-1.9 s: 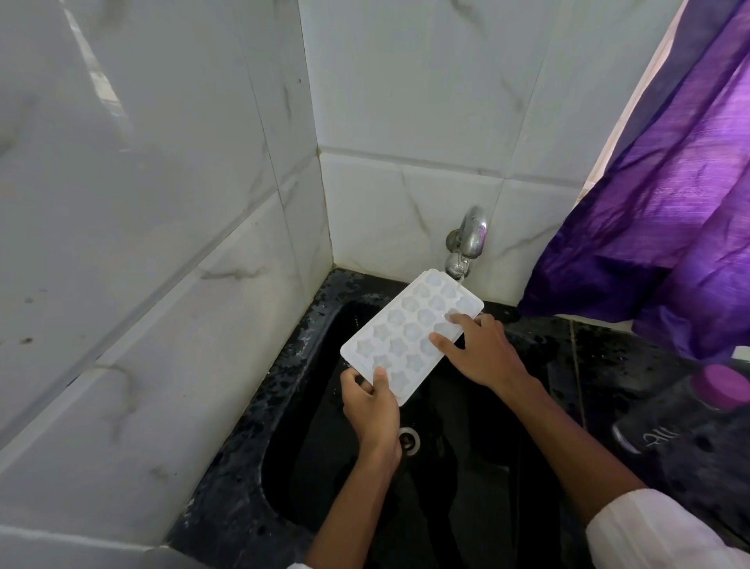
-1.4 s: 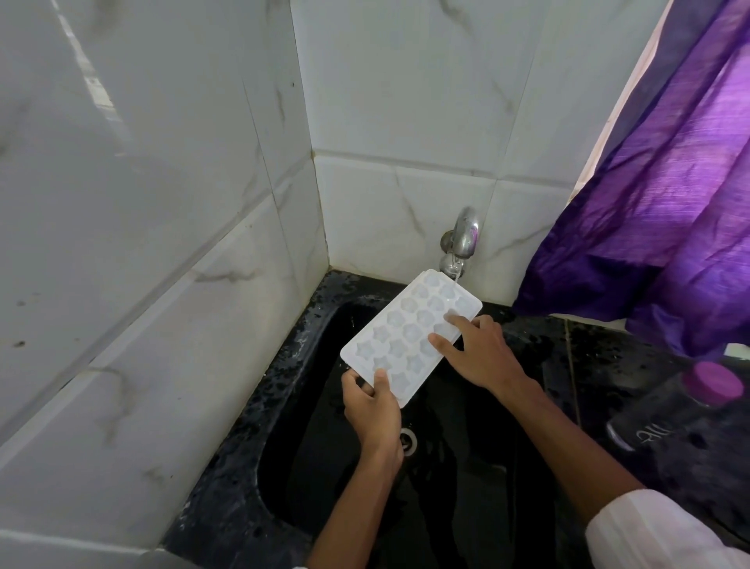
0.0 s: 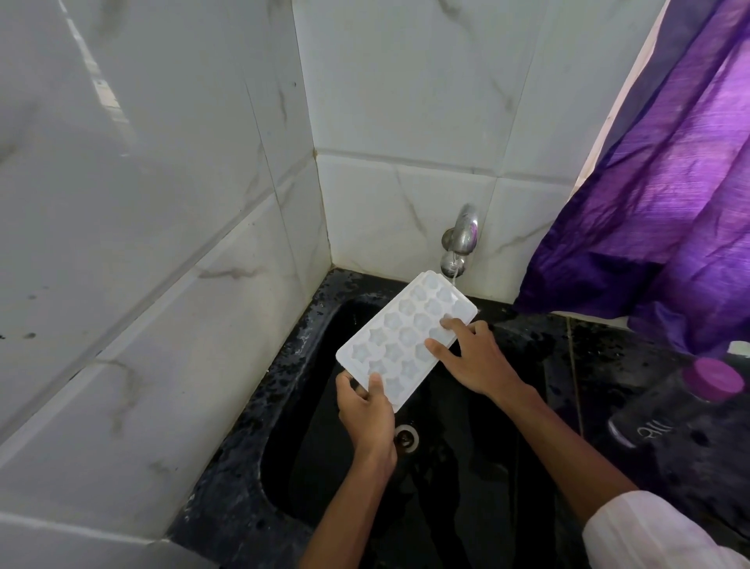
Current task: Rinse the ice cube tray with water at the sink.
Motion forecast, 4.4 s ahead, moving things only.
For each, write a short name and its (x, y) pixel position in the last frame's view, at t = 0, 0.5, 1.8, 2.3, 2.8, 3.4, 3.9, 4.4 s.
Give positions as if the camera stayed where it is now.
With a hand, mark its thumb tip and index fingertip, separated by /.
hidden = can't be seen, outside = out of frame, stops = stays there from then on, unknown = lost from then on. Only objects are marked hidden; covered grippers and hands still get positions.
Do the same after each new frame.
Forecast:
white ice cube tray: (407, 338) (437, 357) (442, 337) (442, 343) (441, 346) (441, 346) (440, 346) (441, 332)
left hand: (371, 373)/(367, 367) (386, 378)/(401, 363) (395, 356)/(395, 350) (393, 360)/(392, 353) (391, 365)/(391, 357) (390, 364)/(389, 356) (390, 363)/(388, 354) (391, 350)/(390, 342)
right hand: (428, 341)/(441, 319) (445, 380)/(468, 368) (433, 326)/(443, 311) (427, 330)/(443, 314) (427, 334)/(441, 315) (431, 333)/(442, 315) (430, 333)/(440, 315) (430, 322)/(443, 305)

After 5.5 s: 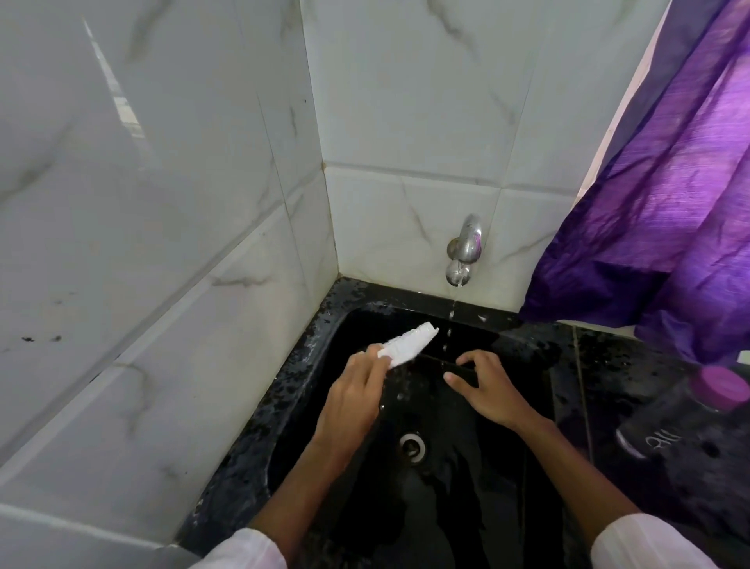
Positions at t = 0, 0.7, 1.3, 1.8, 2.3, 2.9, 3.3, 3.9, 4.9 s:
white ice cube tray: (405, 346) (405, 353) (432, 342) (437, 343) (434, 347) (430, 348) (434, 341) (442, 337) (431, 344)
left hand: (376, 379)/(382, 357) (364, 365)/(361, 362) (394, 366)/(390, 361) (401, 366)/(396, 359) (400, 372)/(396, 365) (391, 372)/(388, 363) (398, 363)/(393, 355) (404, 356)/(397, 350) (388, 360)/(384, 355)
right hand: (445, 378)/(454, 365) (452, 349)/(457, 336) (450, 345)/(452, 326) (446, 346)/(447, 328) (437, 340)/(442, 331) (428, 353)/(440, 333) (432, 342)/(443, 325) (441, 330)/(453, 324) (440, 340)/(450, 335)

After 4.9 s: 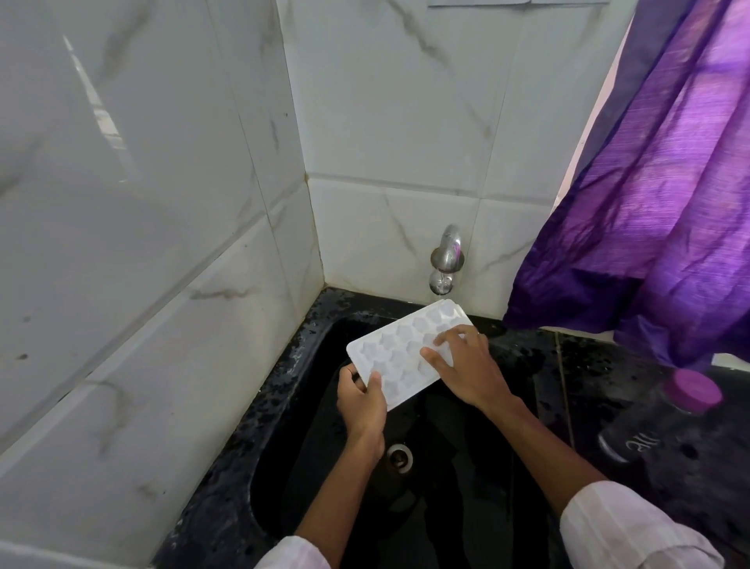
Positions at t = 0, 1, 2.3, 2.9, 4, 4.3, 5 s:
white ice cube tray: (415, 353) (350, 357) (423, 356) (419, 357) (426, 351) (424, 349) (424, 356)
left hand: (372, 371)/(368, 365) (317, 380)/(314, 377) (382, 359)/(394, 361) (394, 363)/(385, 352) (411, 360)/(396, 348) (409, 357)/(394, 346) (407, 363)/(392, 350)
right hand: (423, 349)/(434, 344) (442, 371)/(453, 360) (448, 358)/(442, 345) (443, 350)/(440, 326) (444, 334)/(432, 323) (441, 329)/(426, 317) (440, 340)/(426, 329)

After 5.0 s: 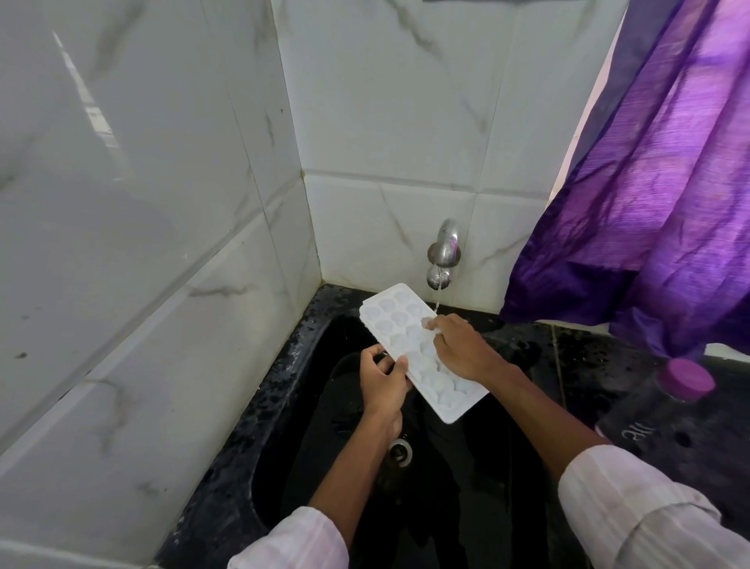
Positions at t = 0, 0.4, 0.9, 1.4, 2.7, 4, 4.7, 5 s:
white ice cube tray: (422, 351) (397, 354) (385, 381) (401, 354) (419, 335) (421, 340) (417, 344) (414, 344)
left hand: (406, 358)/(390, 345) (385, 347)/(373, 332) (394, 346)/(370, 338) (374, 347)/(371, 342) (406, 348)/(396, 340) (403, 349)/(392, 342) (398, 352)/(387, 345) (395, 352)/(385, 345)
right hand: (438, 334)/(424, 324) (418, 365)/(410, 367) (392, 404)/(385, 418) (436, 341)/(431, 348) (441, 329)/(429, 319) (438, 335)/(432, 322) (434, 341)/(429, 330) (430, 342)/(427, 325)

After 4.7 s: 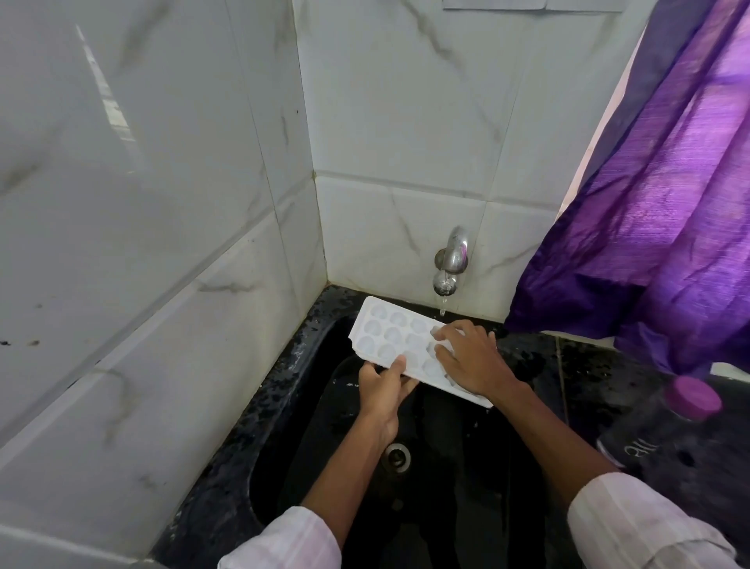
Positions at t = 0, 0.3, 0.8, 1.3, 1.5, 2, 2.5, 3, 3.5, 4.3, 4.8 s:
white ice cube tray: (422, 350) (419, 349) (405, 375) (401, 408) (403, 405) (417, 349) (426, 327) (427, 332) stops
left hand: (402, 357)/(391, 349) (399, 356)/(389, 349) (397, 338)/(384, 357) (398, 343)/(383, 375) (401, 343)/(386, 370) (395, 349)/(397, 346) (416, 341)/(412, 333) (420, 347)/(411, 337) stops
right hand: (439, 347)/(434, 336) (435, 348)/(432, 331) (417, 376)/(407, 399) (400, 426)/(393, 454) (401, 426)/(394, 454) (456, 348)/(465, 329) (448, 340)/(450, 324) (443, 341)/(436, 331) (446, 344)/(437, 331) stops

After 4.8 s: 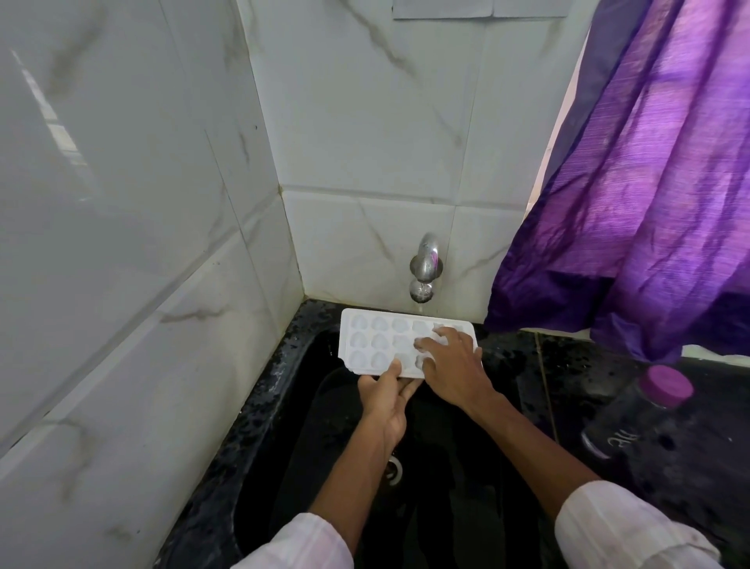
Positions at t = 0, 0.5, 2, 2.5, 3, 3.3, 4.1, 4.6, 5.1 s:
white ice cube tray: (409, 345) (390, 352) (387, 358) (390, 352) (391, 361) stops
left hand: (400, 363)/(393, 351) (377, 372)/(363, 359) (333, 389)/(355, 384) (354, 382)/(358, 375) (367, 394)/(363, 386) (372, 401)/(368, 391) (374, 406)/(369, 392) (373, 407)/(369, 393) (368, 409)/(364, 395)
right hand: (425, 355)/(415, 342) (420, 373)/(416, 355) (411, 353)/(404, 349) (422, 339)/(421, 337) (421, 360)/(418, 345) (424, 368)/(416, 351) stops

